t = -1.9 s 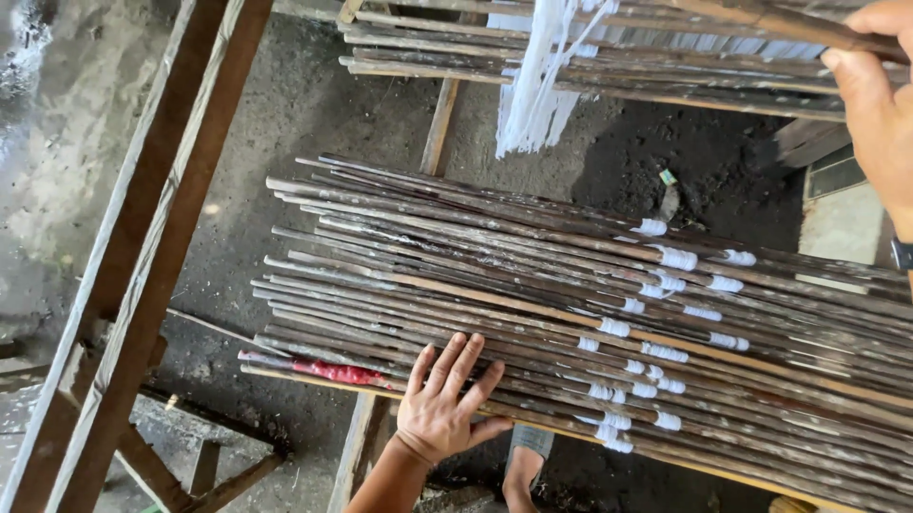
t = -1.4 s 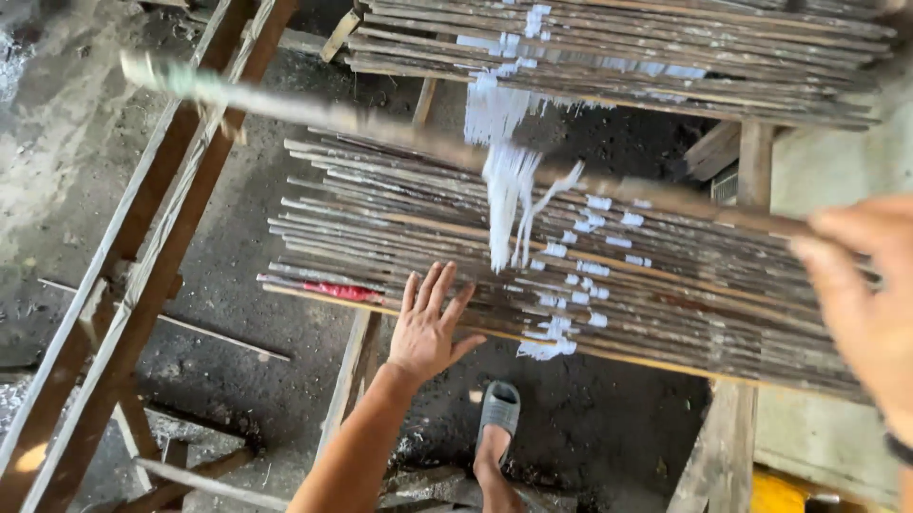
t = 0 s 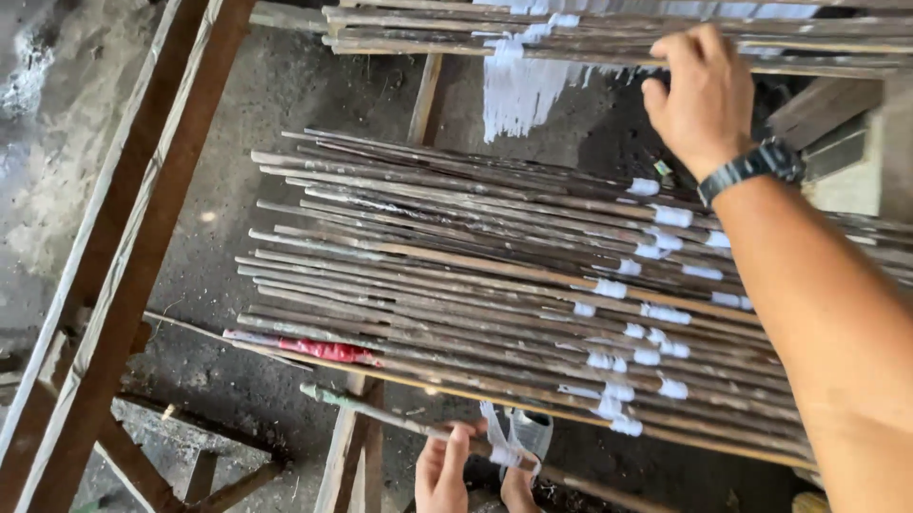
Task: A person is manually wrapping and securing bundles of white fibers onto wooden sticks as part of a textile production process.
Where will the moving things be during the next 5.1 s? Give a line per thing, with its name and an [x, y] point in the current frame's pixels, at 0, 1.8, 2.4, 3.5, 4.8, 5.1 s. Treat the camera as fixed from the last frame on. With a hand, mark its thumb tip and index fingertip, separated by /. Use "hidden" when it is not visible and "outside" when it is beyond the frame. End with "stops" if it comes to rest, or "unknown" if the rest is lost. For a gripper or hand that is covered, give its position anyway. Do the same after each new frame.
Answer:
long wooden stick with greenish tip: [549, 472] [577, 480] outside outside hidden hidden
small bundle of white strings: [504, 446] [511, 449] [503, 454] outside hidden hidden
left hand: [457, 424]/[473, 435] [459, 429]/[478, 434] [461, 422]/[488, 424] outside outside outside
right hand: [652, 84]/[658, 58] [640, 98]/[672, 36] outside outside unknown

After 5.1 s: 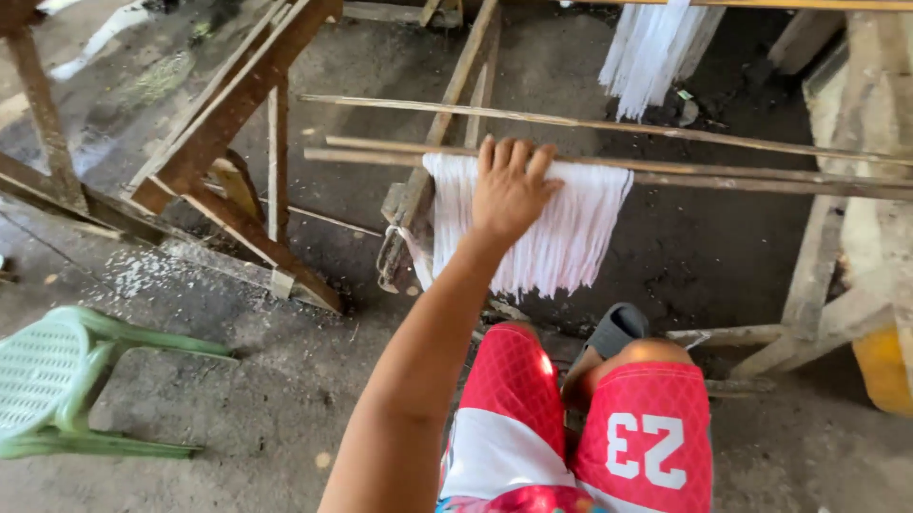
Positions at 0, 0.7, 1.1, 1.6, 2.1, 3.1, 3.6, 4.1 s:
long wooden stick with greenish tip: hidden [798, 227] [694, 248] [665, 245] [666, 245] [619, 239] [632, 233] [605, 228]
small bundle of white strings: hidden [542, 214] [522, 246] [525, 260] [505, 252] [515, 251] [512, 249] [485, 231]
left hand: [560, 187]/[550, 148] [513, 171]/[544, 165] [504, 225]/[531, 246] [515, 238]/[525, 243] [490, 234]/[505, 243] [508, 215]/[521, 226] [506, 223]/[513, 239] [499, 232]/[489, 236]
right hand: [848, 33]/[842, 20] [909, 240]/[848, 232] [860, 267]/[818, 264] [863, 268]/[819, 262] [863, 268]/[820, 260] [811, 298]/[799, 288] unknown

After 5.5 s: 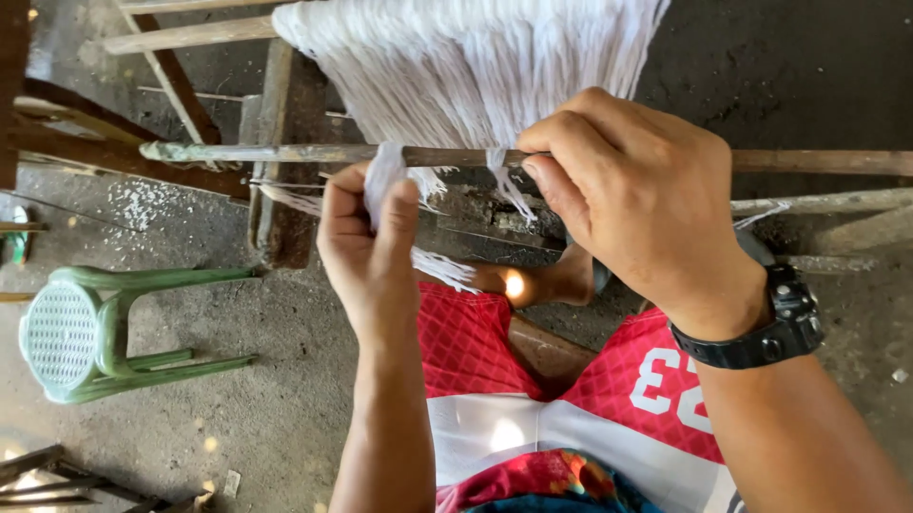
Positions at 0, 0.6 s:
long wooden stick with greenish tip: [628, 160] [583, 175]
small bundle of white strings: [388, 192] [504, 207]
left hand: [403, 181]/[393, 187] [525, 242]/[515, 213]
right hand: [534, 136]/[536, 155] [548, 152]/[526, 138]

